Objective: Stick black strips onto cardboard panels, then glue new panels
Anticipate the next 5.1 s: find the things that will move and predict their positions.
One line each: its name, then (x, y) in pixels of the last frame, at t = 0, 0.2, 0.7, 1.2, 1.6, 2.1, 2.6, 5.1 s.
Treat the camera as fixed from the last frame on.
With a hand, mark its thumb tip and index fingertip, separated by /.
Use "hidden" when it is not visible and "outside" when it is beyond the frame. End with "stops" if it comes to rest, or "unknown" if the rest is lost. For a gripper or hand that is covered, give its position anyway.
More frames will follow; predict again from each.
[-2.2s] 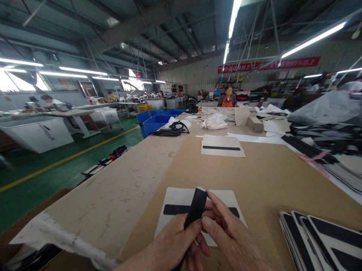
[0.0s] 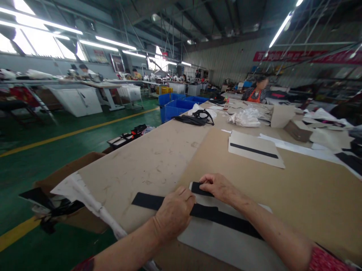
cardboard panel with black strip: (229, 231) (229, 231) (229, 231) (229, 231) (229, 231) (229, 231) (229, 231) outside
black strip: (221, 197) (219, 197) (221, 199) (231, 199) (227, 198) (226, 198) (226, 198) hidden
black strip: (175, 206) (175, 207) (174, 206) (170, 203) (169, 203) (169, 201) (174, 199) (214, 156)
left hand: (188, 211)/(195, 205) (188, 211)/(194, 205) (187, 210)/(197, 191) (186, 208)/(196, 193) (184, 206)/(195, 192) (183, 205)/(195, 192) (193, 199)/(211, 191) (221, 157)/(218, 158)
right hand: (201, 188)/(199, 188) (201, 189)/(198, 189) (199, 189)/(197, 190) (271, 211)/(269, 213) (269, 212)/(269, 210) (268, 211)/(267, 208) (259, 216)/(235, 194) outside

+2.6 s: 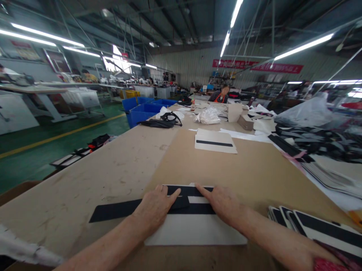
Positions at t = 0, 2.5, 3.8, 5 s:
cardboard panel with black strip: (195, 214) (333, 219) hidden hidden
cardboard panel with black strip: (215, 143) (215, 143) (215, 144) (212, 160)
stack of cardboard panels: (214, 133) (214, 133) (213, 134) (211, 143)
black strip: (140, 209) (180, 156) (184, 147) (172, 161)
left hand: (160, 202)/(179, 189) (185, 155)/(184, 157) (200, 143)/(197, 142) (191, 158)/(190, 155)
right hand: (218, 198)/(199, 186) (314, 197)/(309, 199) (227, 138)/(229, 138) (229, 151)/(227, 151)

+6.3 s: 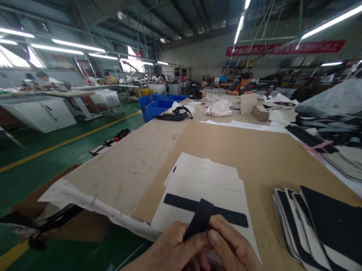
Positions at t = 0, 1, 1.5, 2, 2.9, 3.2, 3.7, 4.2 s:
black strip: hidden hidden (220, 221) (242, 199) (197, 191) (198, 192) (205, 188) (205, 190)
black strip: (195, 230) (203, 224) (201, 228) (148, 210) (152, 204) (151, 204) (149, 201) (146, 201)
left hand: (208, 233)/(210, 265) (209, 218)/(217, 227) (216, 232)/(224, 248) (168, 209)/(170, 210) (166, 205)/(173, 195) (165, 203)/(175, 186) (162, 203)/(176, 185) (160, 201)/(174, 185)

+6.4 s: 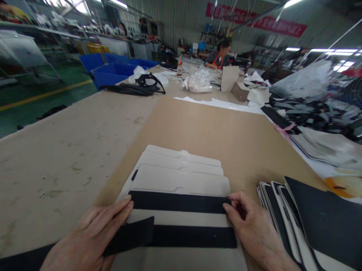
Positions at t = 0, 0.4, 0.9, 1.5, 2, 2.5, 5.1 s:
cardboard panel with black strip: (178, 237) (178, 237) (178, 237) (178, 237) (174, 243) (172, 245) (358, 252)
cardboard panel with black strip: (180, 184) (180, 184) (180, 184) (180, 184) (180, 184) (180, 184) (176, 251)
black strip: (179, 202) (182, 202) (175, 203) (182, 204) (179, 203) (179, 203) (351, 220)
black strip: hidden (72, 250) (76, 247) (67, 255) (64, 253) (62, 254) outside
right hand: (227, 203)/(228, 205) (230, 204)/(226, 201) (214, 217)/(181, 201) (257, 234)/(234, 215) (241, 265)/(238, 231) outside/(259, 257) unknown

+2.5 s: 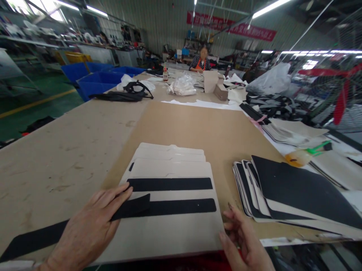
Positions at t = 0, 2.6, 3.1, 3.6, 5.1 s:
cardboard panel with black strip: (167, 215) (272, 180) stops
cardboard panel with black strip: (171, 169) (169, 220) (171, 217) stops
black strip: (170, 184) (272, 165) stops
black strip: (79, 224) outside (143, 227) (226, 184) (172, 192)
left hand: (114, 212)/(132, 190) (100, 242)/(116, 224) (169, 208)/(180, 235) (128, 218)/(136, 212) (118, 206)/(130, 190)

